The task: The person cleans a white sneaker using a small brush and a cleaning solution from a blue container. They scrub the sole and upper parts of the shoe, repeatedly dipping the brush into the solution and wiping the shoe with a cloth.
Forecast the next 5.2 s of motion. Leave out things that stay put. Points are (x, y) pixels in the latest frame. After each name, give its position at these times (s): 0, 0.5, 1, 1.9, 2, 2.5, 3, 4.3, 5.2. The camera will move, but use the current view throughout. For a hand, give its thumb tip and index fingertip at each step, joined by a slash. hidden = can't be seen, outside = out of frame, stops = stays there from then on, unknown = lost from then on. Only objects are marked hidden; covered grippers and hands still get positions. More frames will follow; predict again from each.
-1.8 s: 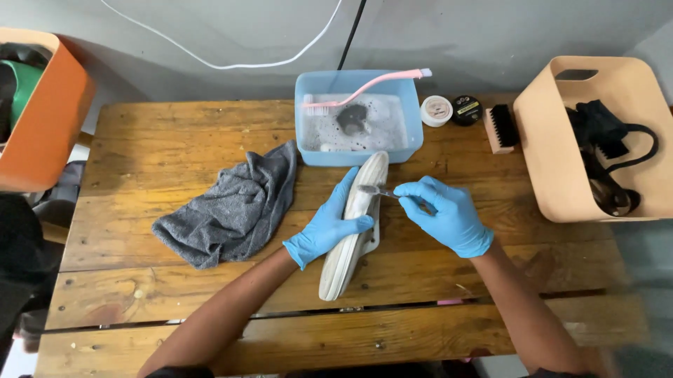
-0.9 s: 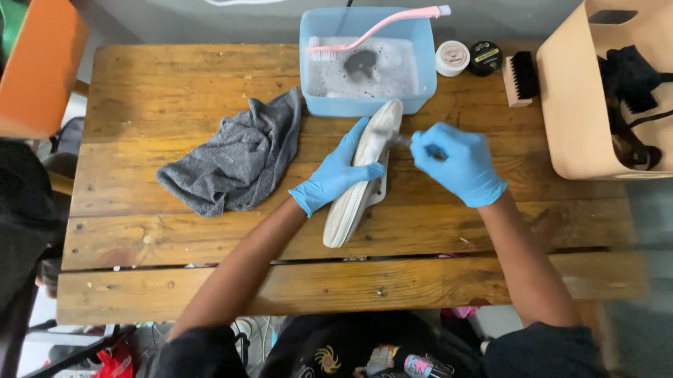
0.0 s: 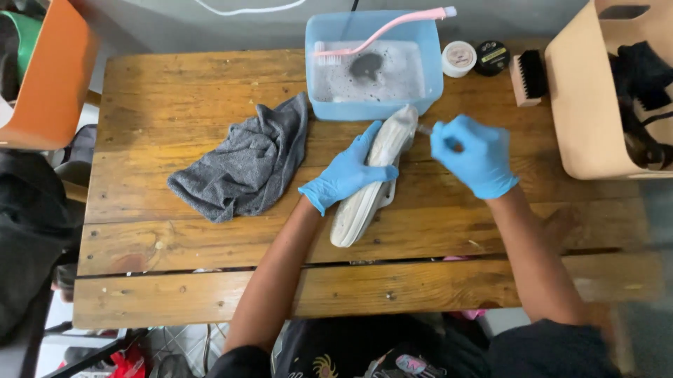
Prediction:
white sneaker: (373, 176) (370, 177) (369, 177) (366, 178) (369, 179) (368, 179) (366, 177) (387, 158) (387, 115)
small gray toothbrush: (433, 133) (434, 134) (427, 134) (412, 150) (430, 129) (431, 131) (422, 78) (477, 74) (495, 87)
left hand: (405, 171)/(380, 120) (388, 176)/(380, 120) (387, 176)/(376, 120) (387, 174)/(376, 119) (389, 173)/(376, 118) (388, 172)/(375, 120) (387, 168)/(377, 118) (410, 160)/(390, 92) (414, 128)/outside
right hand: (441, 126)/(447, 142) (441, 135)/(440, 137) (431, 136)/(440, 141) (415, 148)/(419, 159) (437, 130)/(443, 141) (435, 131)/(443, 145) (429, 79)/(435, 83) (498, 84)/(495, 79) (507, 91)/(513, 84)

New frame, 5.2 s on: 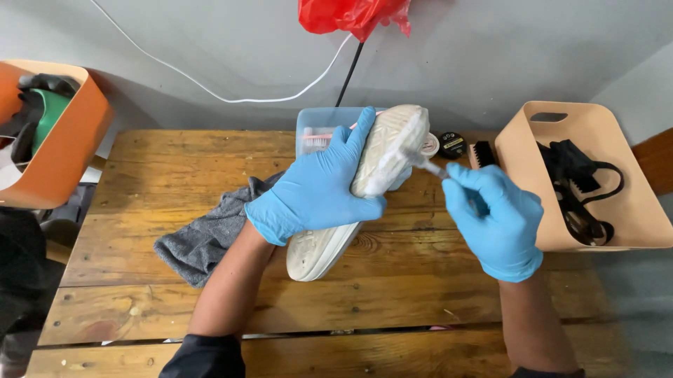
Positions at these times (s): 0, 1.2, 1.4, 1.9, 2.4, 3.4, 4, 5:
white sneaker: (357, 193) (359, 198) (355, 194) (354, 187) (359, 186) (352, 164) (362, 158) (376, 160)
small gray toothbrush: (443, 173) (430, 172) (411, 186) (437, 173) (459, 165) (445, 164) (435, 174) (472, 158)
left hand: (380, 205)/(370, 108) (378, 201)/(381, 135) (373, 205)/(365, 118) (370, 208)/(357, 106) (361, 206)/(364, 112) (358, 180)/(356, 95) (393, 169)/(366, 94) (387, 173)/(398, 152)
right hand: (452, 176)/(455, 172) (442, 170)/(443, 174) (422, 183)/(421, 184) (450, 169)/(451, 178) (470, 159)/(465, 161) (460, 161)/(453, 162) (456, 172)/(447, 173) (477, 173)/(465, 159)

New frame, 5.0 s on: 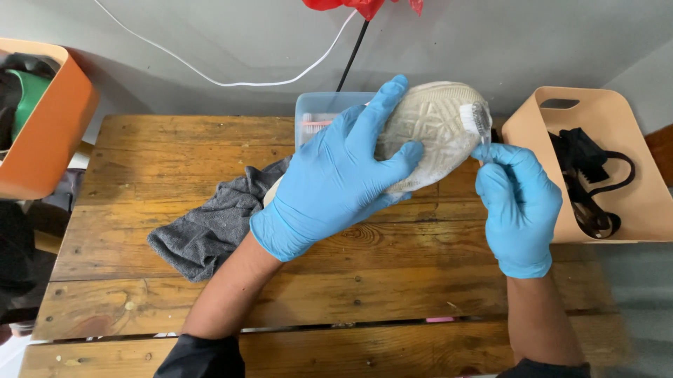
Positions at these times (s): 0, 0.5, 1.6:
white sneaker: (384, 152) (383, 144) (350, 235)
small gray toothbrush: (487, 150) (500, 149) (414, 136)
left hand: (395, 165)/(409, 145) (404, 187)/(385, 137) (360, 213)/(361, 193)
right hand: (491, 166)/(479, 151) (505, 160)/(505, 147) (429, 142)/(424, 150)

